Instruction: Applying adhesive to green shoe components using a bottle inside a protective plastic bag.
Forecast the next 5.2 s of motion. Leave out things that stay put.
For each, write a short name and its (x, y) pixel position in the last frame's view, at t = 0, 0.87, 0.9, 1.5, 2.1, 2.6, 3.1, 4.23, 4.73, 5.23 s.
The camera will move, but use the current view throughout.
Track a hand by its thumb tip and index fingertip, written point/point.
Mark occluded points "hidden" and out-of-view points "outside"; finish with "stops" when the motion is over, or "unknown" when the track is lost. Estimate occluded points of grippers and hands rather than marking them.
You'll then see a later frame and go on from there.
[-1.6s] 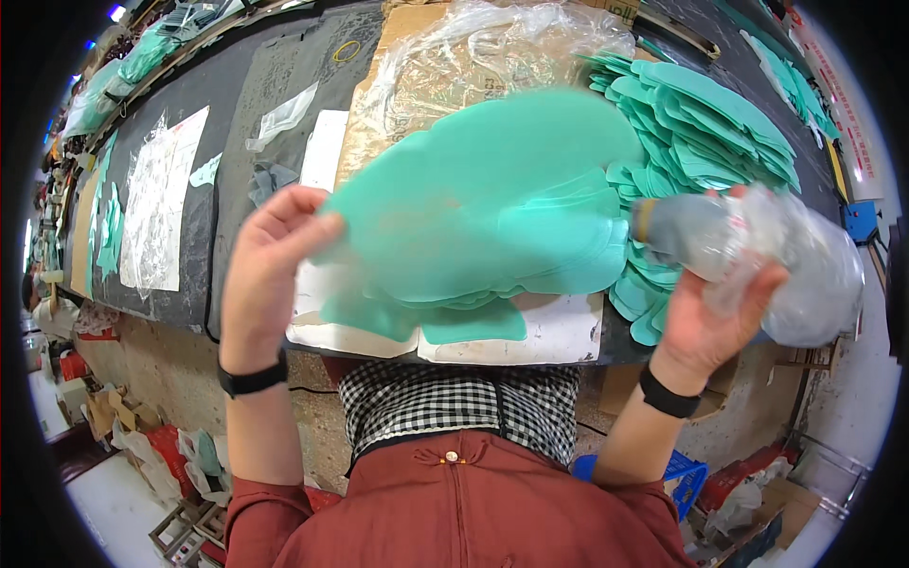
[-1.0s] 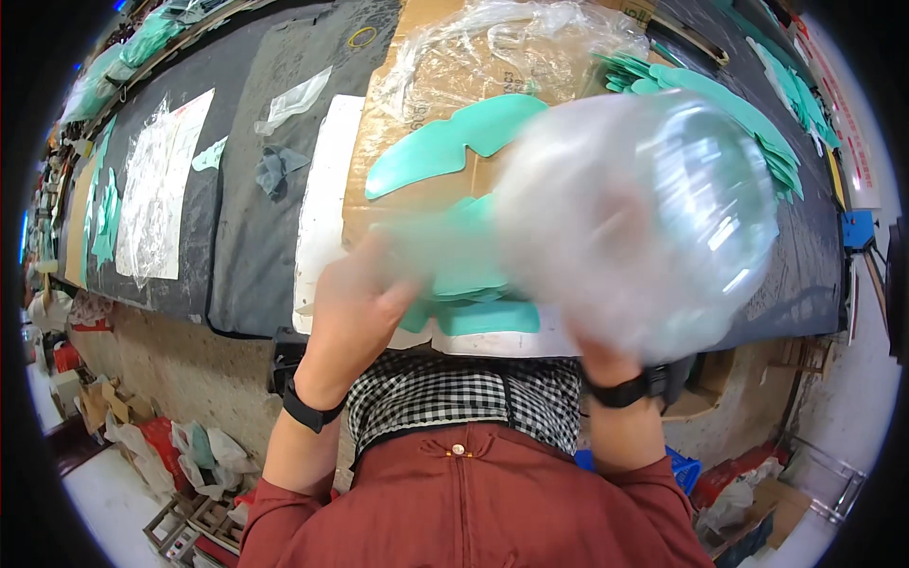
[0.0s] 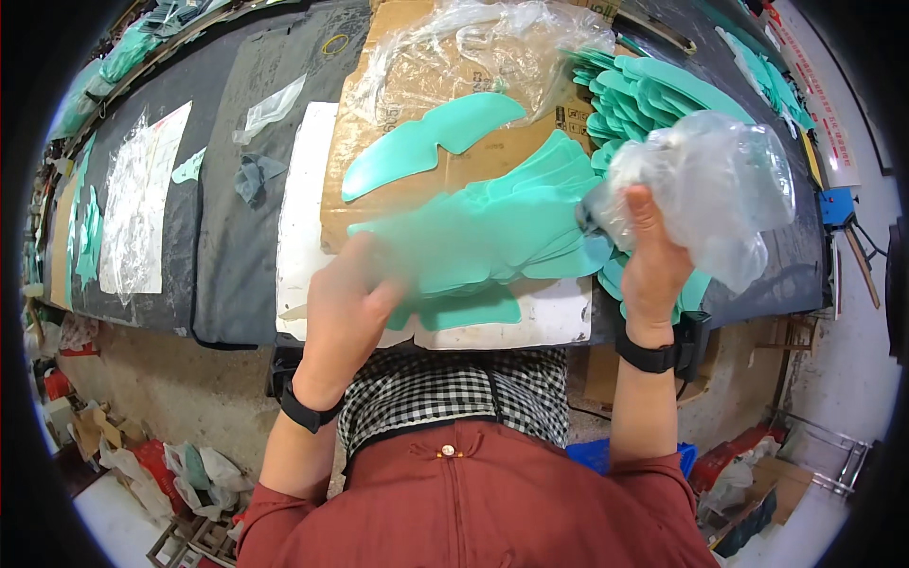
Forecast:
glue bottle in clear plastic bag: (692, 192) hidden hidden hidden hidden hidden hidden (498, 134) (550, 202) (502, 242)
green wing-shaped shoe piece: (476, 220) (416, 244) (409, 232) (416, 247) (431, 237) (397, 240) (457, 233) (368, 240) (376, 244) (420, 237)
left hand: (408, 268)/(387, 262) (363, 261)/(383, 237) (357, 256)/(379, 234) (351, 228)/(395, 211) (409, 270)/(392, 208) (402, 284)/(379, 207) (419, 289)/(395, 216) (395, 294)/(360, 216) (376, 288)/(354, 212) (379, 282)/(358, 224)

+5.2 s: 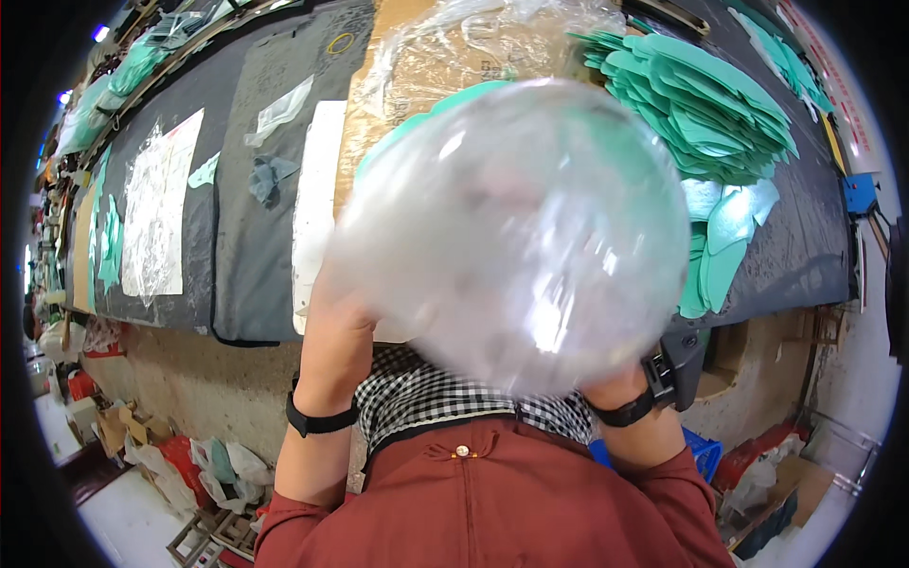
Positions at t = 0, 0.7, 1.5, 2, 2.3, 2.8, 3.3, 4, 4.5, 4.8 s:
glue bottle in clear plastic bag: (518, 234) (708, 145) (559, 199) (766, 217) (776, 243) (643, 180) (653, 97) (690, 110) (660, 194) (638, 152)
green wing-shaped shoe piece: (432, 231) (489, 222) (393, 239) (504, 193) (493, 211) (477, 221) (504, 206) (503, 205) (488, 219) (470, 233)
left hand: (392, 278)/(372, 220) (392, 287)/(375, 214) (382, 280)/(375, 211) (380, 252)/(369, 189) (389, 268)/(409, 252) (457, 288)/(446, 263) (458, 293)/(469, 255) (462, 295)/(471, 257) (462, 289)/(441, 235) (449, 323)/(448, 298)
right hand: (521, 284)/(514, 238) (640, 158)/(658, 131) (515, 294)/(498, 272) (719, 197)/(756, 170) (755, 224)/(767, 205) (590, 214)/(603, 171) (591, 157)/(570, 120) (623, 145)/(641, 113) (564, 241)/(582, 198) (546, 232)/(546, 199)

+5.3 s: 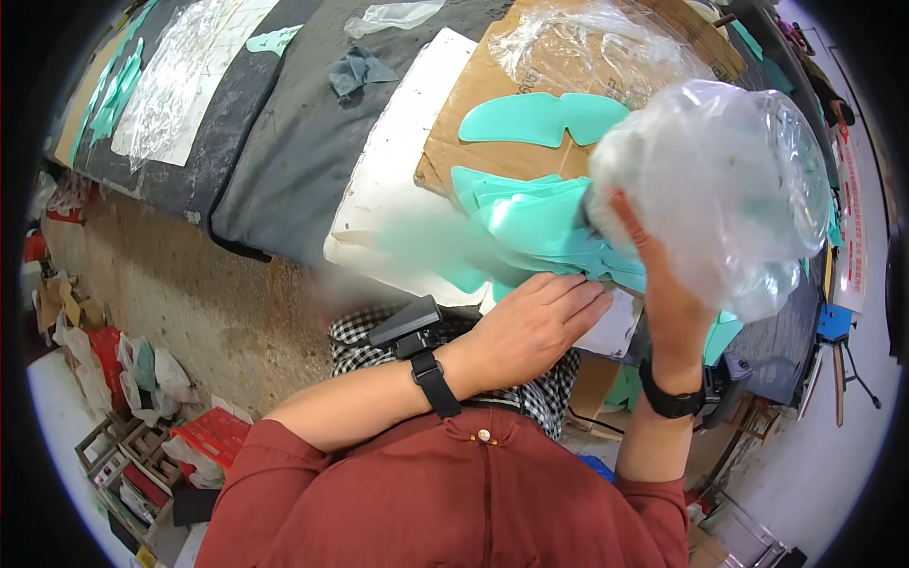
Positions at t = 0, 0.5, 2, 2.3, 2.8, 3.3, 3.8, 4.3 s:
glue bottle in clear plastic bag: (710, 192) (670, 176) (606, 108) (573, 125) (654, 107) (586, 88) (661, 144) (724, 177)
left hand: (575, 332)/(604, 299) (568, 317)/(604, 291) (564, 330)/(593, 307) (568, 326)/(590, 295) (567, 315)/(587, 275) (564, 318)/(586, 279) (565, 320)/(586, 277) (544, 322)/(565, 298)
right hand: (644, 254)/(626, 210) (629, 235)/(638, 204) (584, 171)/(561, 148) (574, 212)/(537, 171) (596, 141)/(591, 107) (540, 179)/(519, 142) (580, 228)/(570, 181) (632, 213)/(630, 158)

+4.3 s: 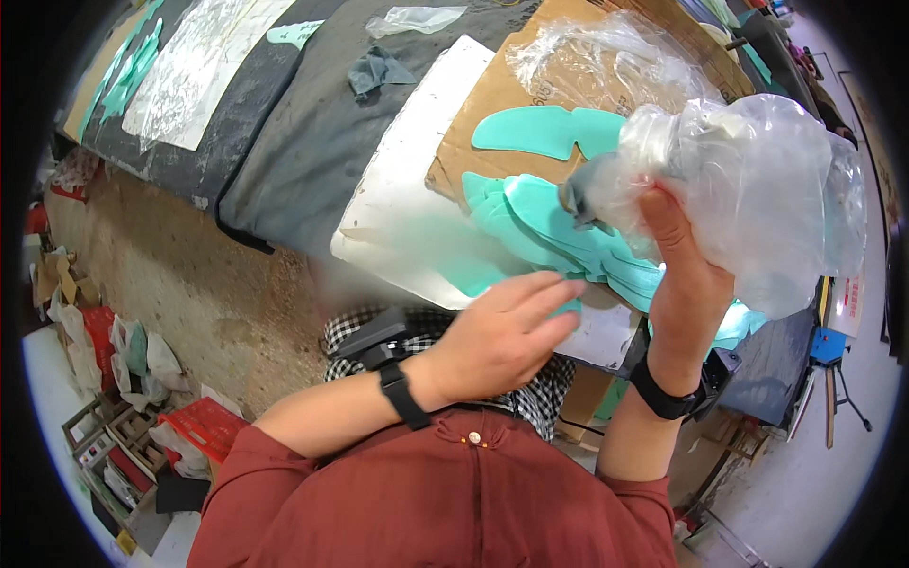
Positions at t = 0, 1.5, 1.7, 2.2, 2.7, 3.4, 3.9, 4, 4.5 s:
glue bottle in clear plastic bag: (727, 196) (728, 174) (743, 186) (741, 184) (778, 274) (524, 228) (592, 92) (639, 97) (753, 196)
green wing-shaped shoe piece: (565, 227) (645, 234) (652, 239) (648, 241) (655, 235) (645, 230) stops
green wing-shaped shoe piece: (568, 129) (568, 129) (568, 129) (568, 129) (568, 129) (553, 125) (508, 124) (498, 124) (551, 54)
left hand: (543, 330)/(565, 307) (576, 247)/(596, 187) (577, 255)/(607, 166) (576, 259)/(613, 162) (576, 264)/(597, 219) (483, 142)/(477, 109) (511, 137)/(507, 103) (505, 135)/(499, 107) (478, 98)/(482, 86)
right hand: (636, 227)/(638, 174) (674, 213)/(687, 187) (679, 203)/(705, 181) (680, 200)/(694, 173) (728, 261)/(746, 248) (533, 277)/(567, 228) (584, 167)/(597, 154) (599, 155)/(616, 152) (692, 206)/(718, 180)

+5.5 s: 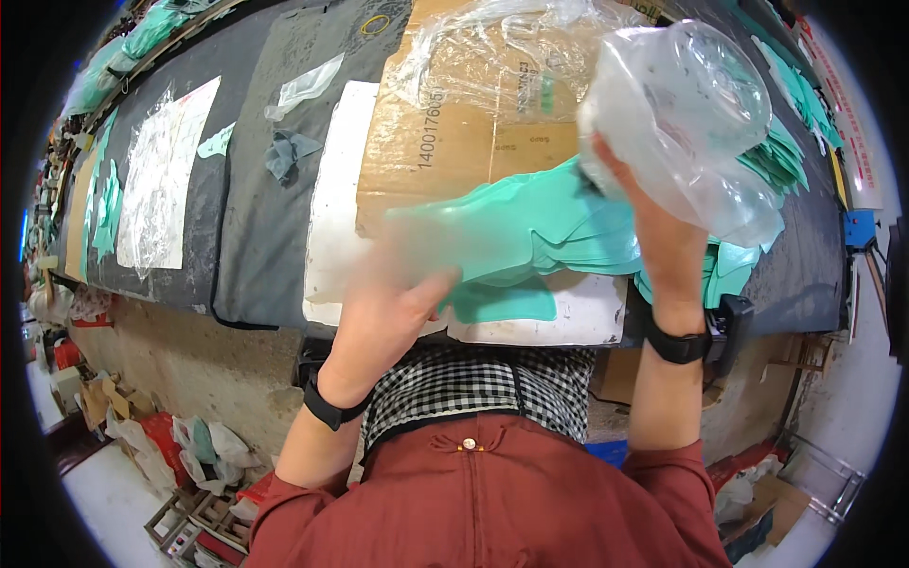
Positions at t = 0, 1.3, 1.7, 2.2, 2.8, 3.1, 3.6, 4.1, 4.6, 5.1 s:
glue bottle in clear plastic bag: (677, 128) (673, 116) (722, 182) (692, 208) (659, 188) (658, 207) (783, 237) (715, 209) (760, 226) (769, 228)
green wing-shaped shoe piece: (504, 216) (508, 219) (510, 220) (490, 225) (490, 225) (490, 225) (490, 225) (507, 231) (526, 249) (535, 247)
left hand: (460, 276)/(447, 239) (454, 267)/(439, 235) (454, 267)/(441, 235) (469, 265)/(448, 187) (561, 293)/(540, 220) (563, 289)/(551, 261) (442, 218)/(432, 173) (409, 228)/(407, 224) (437, 247)/(428, 245) (442, 251)/(442, 234)
right hand: (627, 182)/(618, 149) (617, 138)/(640, 111) (705, 184)/(702, 157) (697, 217)/(679, 180) (664, 251)/(627, 195) (671, 239)/(622, 186) (822, 275)/(782, 177) (761, 218)/(719, 179) (781, 248)/(761, 195) (790, 251)/(765, 197)

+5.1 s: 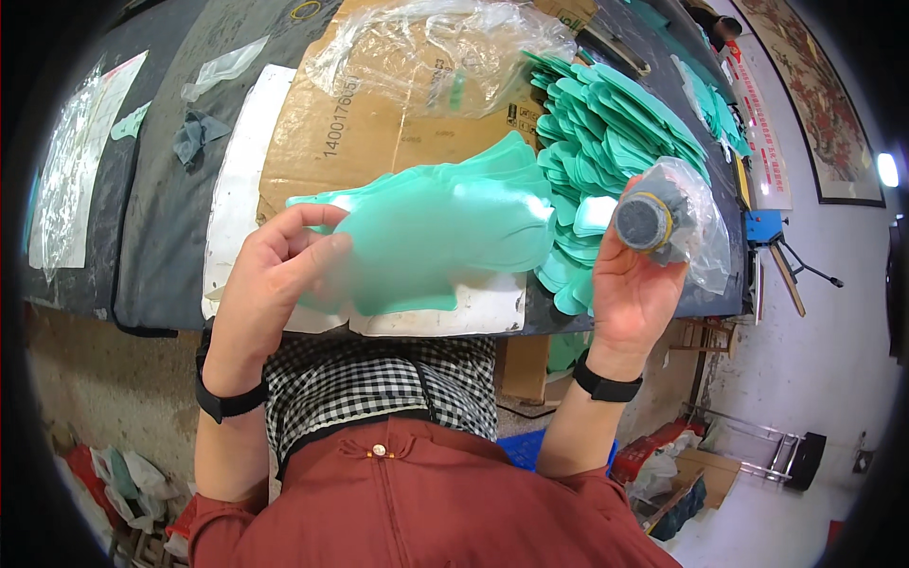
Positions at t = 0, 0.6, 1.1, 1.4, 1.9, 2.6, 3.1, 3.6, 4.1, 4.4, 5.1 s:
glue bottle in clear plastic bag: (670, 217) (660, 201) (621, 161) (591, 174) (627, 162) (549, 149) (536, 134) (586, 222) (610, 209) (370, 129) (582, 241)
green wing-shaped shoe piece: (440, 234) (408, 227) (402, 229) (389, 237) (419, 233) (364, 229) (366, 225) (375, 222) (413, 218) (417, 221) (425, 226)
left hand: (345, 240)/(344, 225) (332, 243)/(336, 214) (337, 244)/(338, 218) (336, 237)/(337, 210) (328, 249)/(329, 219) (325, 243)/(329, 215) (332, 241)/(325, 200) (333, 234)/(316, 183) (328, 234)/(310, 184) stops
right hand: (692, 237)/(667, 190) (683, 213)/(662, 173) (562, 206)/(579, 175) (507, 231)/(530, 206) (590, 190)/(617, 158) (466, 227)/(483, 187) (486, 219)/(514, 171) (503, 244)/(530, 190) (547, 243)/(571, 201) (400, 192)/(459, 113) (519, 249)/(539, 232)

